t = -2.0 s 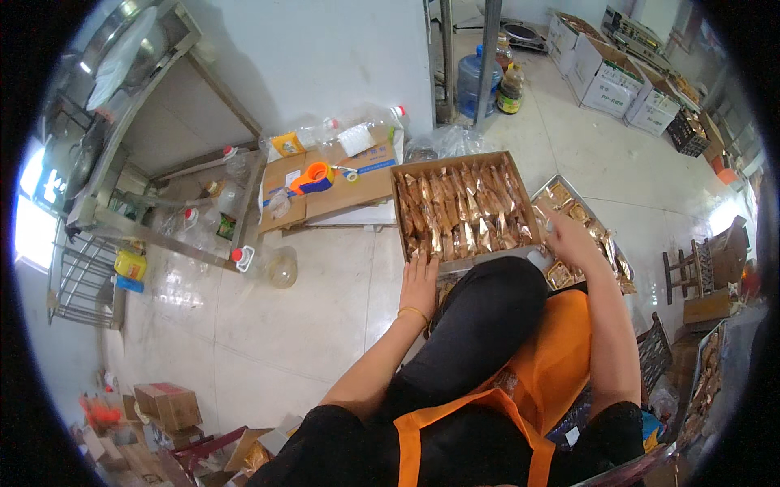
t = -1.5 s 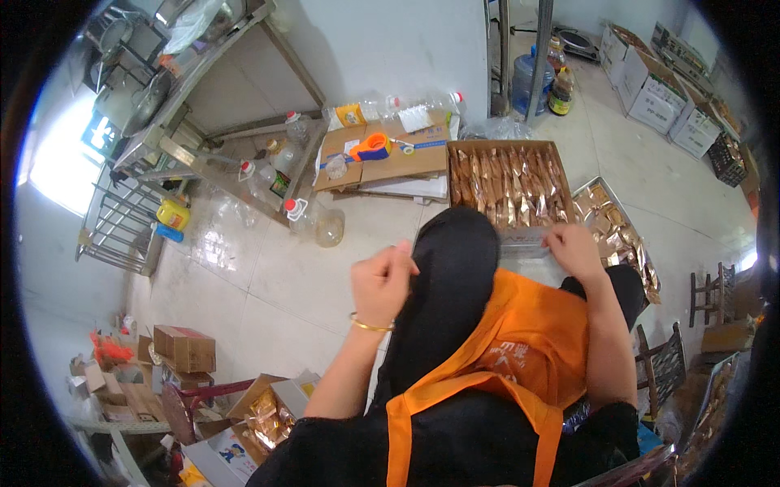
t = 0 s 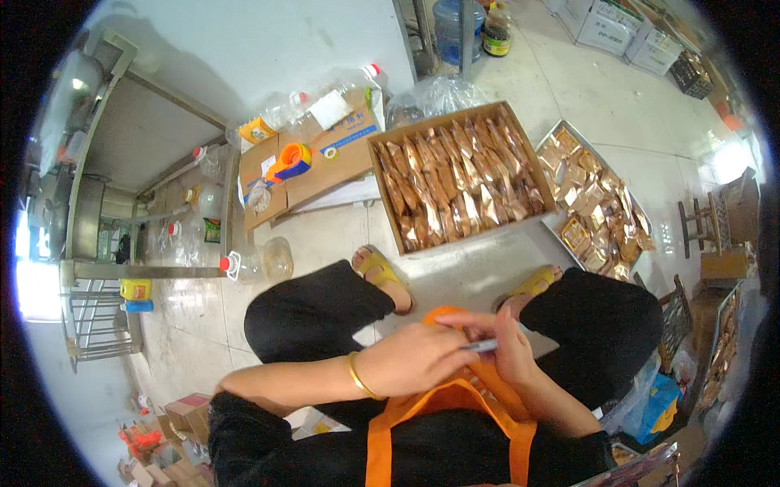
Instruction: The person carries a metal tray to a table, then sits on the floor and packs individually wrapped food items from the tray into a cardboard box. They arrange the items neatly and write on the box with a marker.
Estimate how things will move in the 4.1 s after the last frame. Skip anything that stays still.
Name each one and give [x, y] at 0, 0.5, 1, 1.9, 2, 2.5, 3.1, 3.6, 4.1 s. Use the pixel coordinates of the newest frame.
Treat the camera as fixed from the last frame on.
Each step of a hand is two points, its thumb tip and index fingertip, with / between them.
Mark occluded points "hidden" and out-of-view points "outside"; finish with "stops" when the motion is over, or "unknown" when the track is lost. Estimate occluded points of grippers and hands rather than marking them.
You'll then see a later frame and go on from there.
cardboard box of wrapped snacks: [461, 183] [461, 183] [467, 178] [459, 209] [452, 208] [454, 205] [460, 196] stops
white marker pen: [480, 346] [542, 404] [523, 238] [519, 208] [514, 203] [446, 260] [439, 227] [432, 225] [432, 229]
small white marker cap: hidden [484, 411] [449, 342] [394, 236] [385, 226] [379, 210] [383, 180] [382, 175] [380, 174]
left hand: [467, 357]/[453, 349] [481, 423]/[463, 413] [418, 251]/[416, 244] [408, 242]/[396, 238] [400, 231]/[389, 224] [393, 219]/[383, 209] [397, 189]/[385, 179] stops
right hand: [505, 308]/[455, 308] [556, 366]/[532, 396] [516, 240]/[513, 230] [504, 211]/[504, 204] [490, 201]/[493, 189] [429, 253]/[430, 247] [422, 222]/[427, 214] stops

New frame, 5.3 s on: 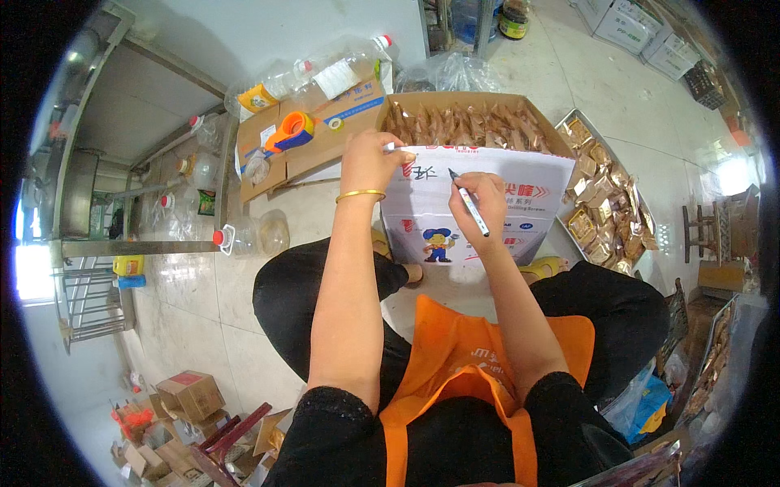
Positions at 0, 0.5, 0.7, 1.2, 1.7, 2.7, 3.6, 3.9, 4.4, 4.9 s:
cardboard box of wrapped snacks: [470, 178] [472, 177] [471, 177] [474, 177] [473, 177] [471, 178] [473, 179] [473, 192] [475, 196] [470, 163]
white marker pen: [469, 205] [477, 205] [479, 208] [488, 210] [492, 212] [501, 206] [592, 208] hidden hidden hidden
small white marker cap: [389, 147] [390, 145] [389, 145] [390, 146] [389, 145] [392, 144] [391, 149] [398, 196] hidden hidden
left hand: [407, 159]/[395, 147] [409, 158]/[397, 146] [408, 159]/[397, 146] [409, 159]/[397, 146] [408, 158]/[396, 146] [408, 158]/[399, 148] [409, 161]/[396, 150] [411, 211]/[402, 200] [430, 261]/[429, 255] [425, 224]/[423, 209]
right hand: [458, 192]/[464, 186] [463, 191]/[469, 187] [465, 195]/[471, 190] [474, 193]/[479, 191] [478, 191]/[483, 189] [485, 193]/[493, 186] [588, 180]/[591, 177] [570, 197]/[568, 190] [573, 226]/[572, 216] [604, 178]/[596, 167]

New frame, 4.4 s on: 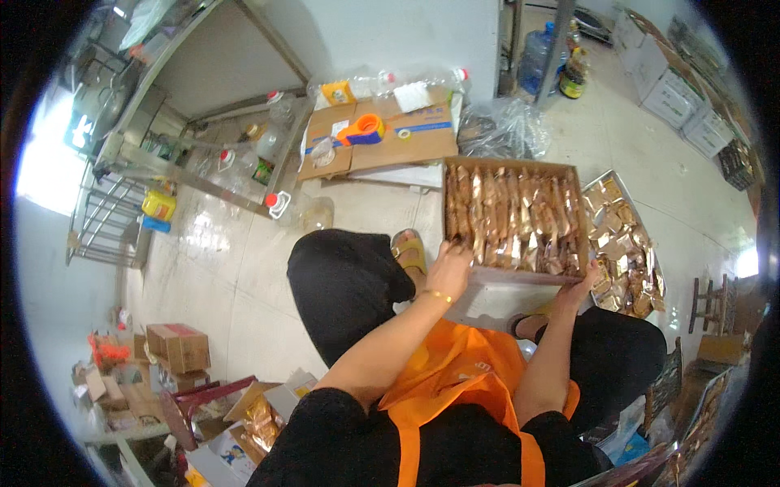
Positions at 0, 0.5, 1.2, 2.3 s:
cardboard box of wrapped snacks: [513, 222] [516, 191] [522, 197] [522, 197]
white marker pen: hidden hidden [543, 260] [493, 355]
left hand: [465, 266]/[465, 260] [467, 233]/[469, 220] [492, 259]/[497, 234] [471, 364]/[470, 355]
right hand: [592, 265]/[592, 258] [623, 220]/[618, 212] [556, 236]/[537, 253] [481, 418]/[476, 403]

